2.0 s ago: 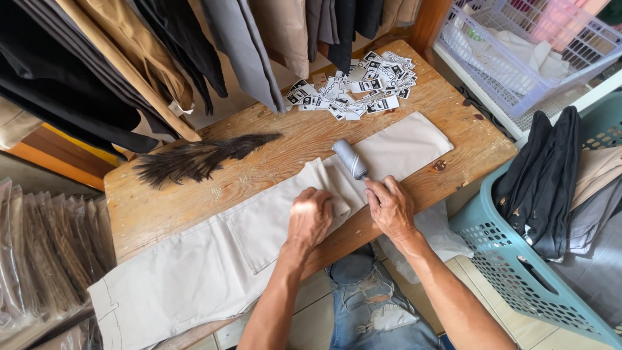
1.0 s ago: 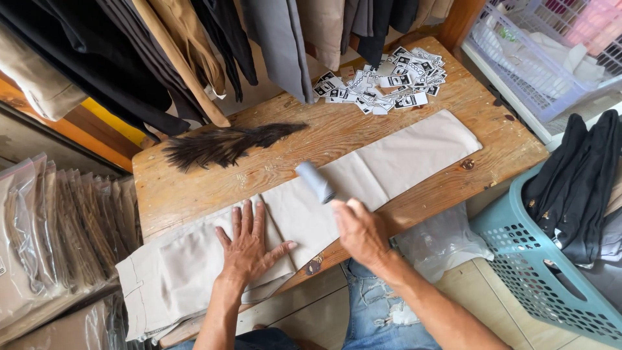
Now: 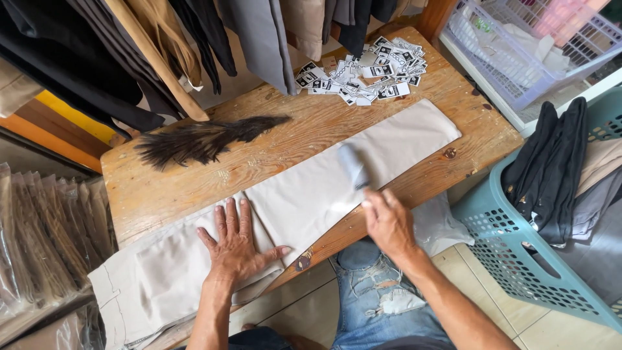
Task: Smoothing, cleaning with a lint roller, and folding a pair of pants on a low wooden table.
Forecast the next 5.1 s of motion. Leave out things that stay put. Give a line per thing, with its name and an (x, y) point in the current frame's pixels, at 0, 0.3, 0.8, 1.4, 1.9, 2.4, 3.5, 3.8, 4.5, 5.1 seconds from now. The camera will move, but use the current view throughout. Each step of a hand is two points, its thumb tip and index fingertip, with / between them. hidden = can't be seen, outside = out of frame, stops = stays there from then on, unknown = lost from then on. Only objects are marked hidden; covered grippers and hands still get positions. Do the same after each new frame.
gray lint roller: (356, 171) (341, 187) (351, 187) (369, 170) (362, 148) (358, 137) (367, 131) stops
left hand: (292, 248)/(245, 201) (291, 247)/(244, 200) (290, 248)/(243, 199) (290, 250)/(244, 200) (291, 248)/(244, 200) (285, 243)/(241, 200) (325, 175)/(320, 174) stops
right hand: (367, 203)/(365, 194) (357, 218)/(351, 208) (365, 217)/(362, 207) (372, 201)/(373, 191) (364, 177)/(365, 165) (367, 162)/(365, 152) (372, 160)/(374, 147) stops

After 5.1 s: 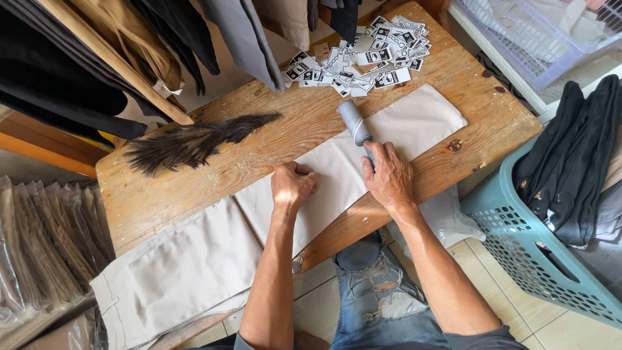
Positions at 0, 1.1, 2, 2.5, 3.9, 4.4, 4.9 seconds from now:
gray lint roller: (358, 128) (357, 128) (356, 127) (357, 128) (271, 231) (279, 241) (355, 166)
left hand: (312, 180)/(310, 177) (314, 178)/(310, 177) (315, 179)/(310, 177) (312, 180)/(311, 178) (257, 284)/(213, 214) stops
right hand: (363, 158)/(365, 145) (363, 159)/(365, 145) (363, 159)/(365, 146) (363, 159)/(365, 146) (299, 252)/(289, 241) (306, 263)/(296, 252) (366, 201)/(368, 187)

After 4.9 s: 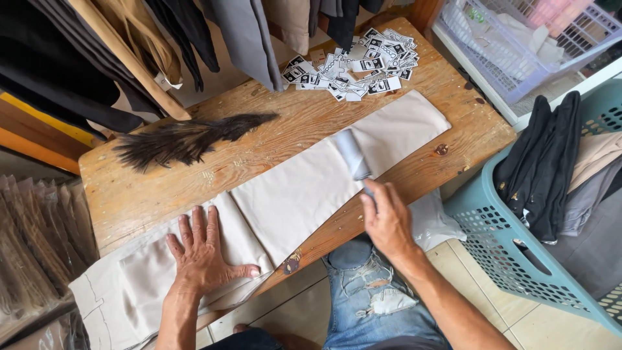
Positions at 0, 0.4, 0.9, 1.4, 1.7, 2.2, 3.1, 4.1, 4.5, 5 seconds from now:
light beige pants: (259, 211) (264, 207) (314, 181) (315, 180) (317, 183) (316, 180) (313, 182) (310, 184) (315, 175) (308, 162)
gray lint roller: (355, 160) (317, 159) (357, 143) (350, 150) (343, 152) (323, 152) (336, 166) (357, 189) (344, 169) (322, 140)
left hand: (258, 277)/(210, 209) (269, 266)/(222, 201) (324, 208)/(278, 175) (290, 191)/(276, 182) (243, 220)/(229, 214) (236, 223)/(225, 220) (232, 223)/(224, 219) (233, 222)/(224, 220) (231, 213)/(223, 211) (222, 203)/(211, 202)
right hand: (365, 194)/(367, 181) (336, 184)/(335, 172) (367, 172)/(368, 161) (358, 176)/(358, 166) (350, 179)/(351, 167) (333, 178)/(333, 169) (345, 196)/(346, 184) (367, 220)/(365, 207) (354, 199)/(353, 189) (330, 167)/(330, 159)

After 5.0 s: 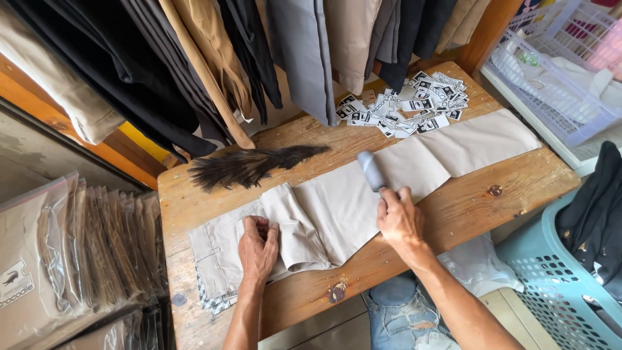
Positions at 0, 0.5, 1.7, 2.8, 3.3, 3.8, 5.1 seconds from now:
light beige pants: (355, 194) (354, 195) (357, 198) (356, 188) (355, 180) (354, 183) (349, 184)
gray lint roller: (373, 175) (353, 165) (319, 235) (313, 191) (320, 173) stops
left hand: (276, 226)/(266, 224) (275, 224)/(266, 224) (271, 230)/(263, 225) (270, 228)/(262, 225) (291, 277)/(290, 278) (261, 235)/(238, 203) unknown
right hand: (380, 202)/(380, 194) (361, 191)/(361, 179) (337, 266)/(333, 252) (333, 209)/(329, 202) (336, 197)/(333, 187) stops

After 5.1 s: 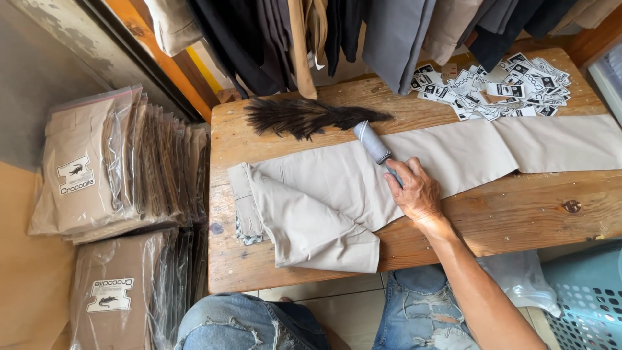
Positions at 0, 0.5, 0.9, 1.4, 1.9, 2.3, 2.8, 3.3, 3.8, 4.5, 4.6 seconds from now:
light beige pants: (403, 167) (403, 167) (403, 167) (403, 167) (403, 167) (409, 172) (408, 173) (394, 174) (388, 173) (383, 173) (382, 171)
gray lint roller: (375, 147) (375, 145) (375, 146) (376, 147) (375, 149) (378, 146) (380, 147) (317, 167) (232, 208) (228, 212) (234, 234)
right hand: (387, 176)/(387, 165) (386, 176)/(387, 164) (385, 176)/(387, 165) (386, 176)/(388, 165) (386, 178)/(386, 166) (387, 176)/(388, 164) (389, 177)/(390, 165) (339, 190)/(334, 180) (266, 210)/(255, 207) (263, 216)/(254, 210) (270, 236)/(260, 232)

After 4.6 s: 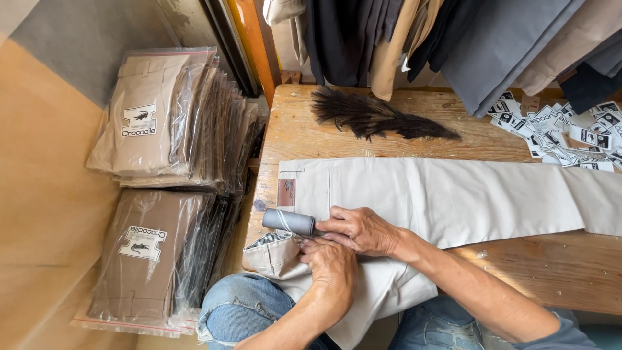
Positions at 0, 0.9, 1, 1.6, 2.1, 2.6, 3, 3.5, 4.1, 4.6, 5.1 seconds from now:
light beige pants: (449, 202) (470, 216) (470, 214) (474, 221) stops
gray lint roller: (294, 224) (341, 230) (360, 207) (391, 184) (378, 226) (384, 249) (401, 255) (401, 237) (453, 183) (355, 183) (384, 223)
left hand: (338, 253)/(320, 237) (349, 255)/(324, 257) (350, 254)/(320, 256) (345, 238)/(328, 184) (348, 243)/(323, 179) (349, 244)/(322, 180) (352, 245)/(319, 180) (350, 248)/(318, 181) (352, 247)/(319, 182) (353, 245)/(320, 182) (347, 252)/(314, 185)
right hand: (329, 235)/(319, 228) (375, 243)/(365, 237) (390, 222)/(380, 214) (408, 211)/(404, 202) (407, 246)/(400, 237) (413, 271)/(401, 261) (428, 282)/(417, 270) (431, 260)/(423, 250) (454, 215)/(455, 203) (371, 213)/(367, 199) (405, 251)/(403, 242)

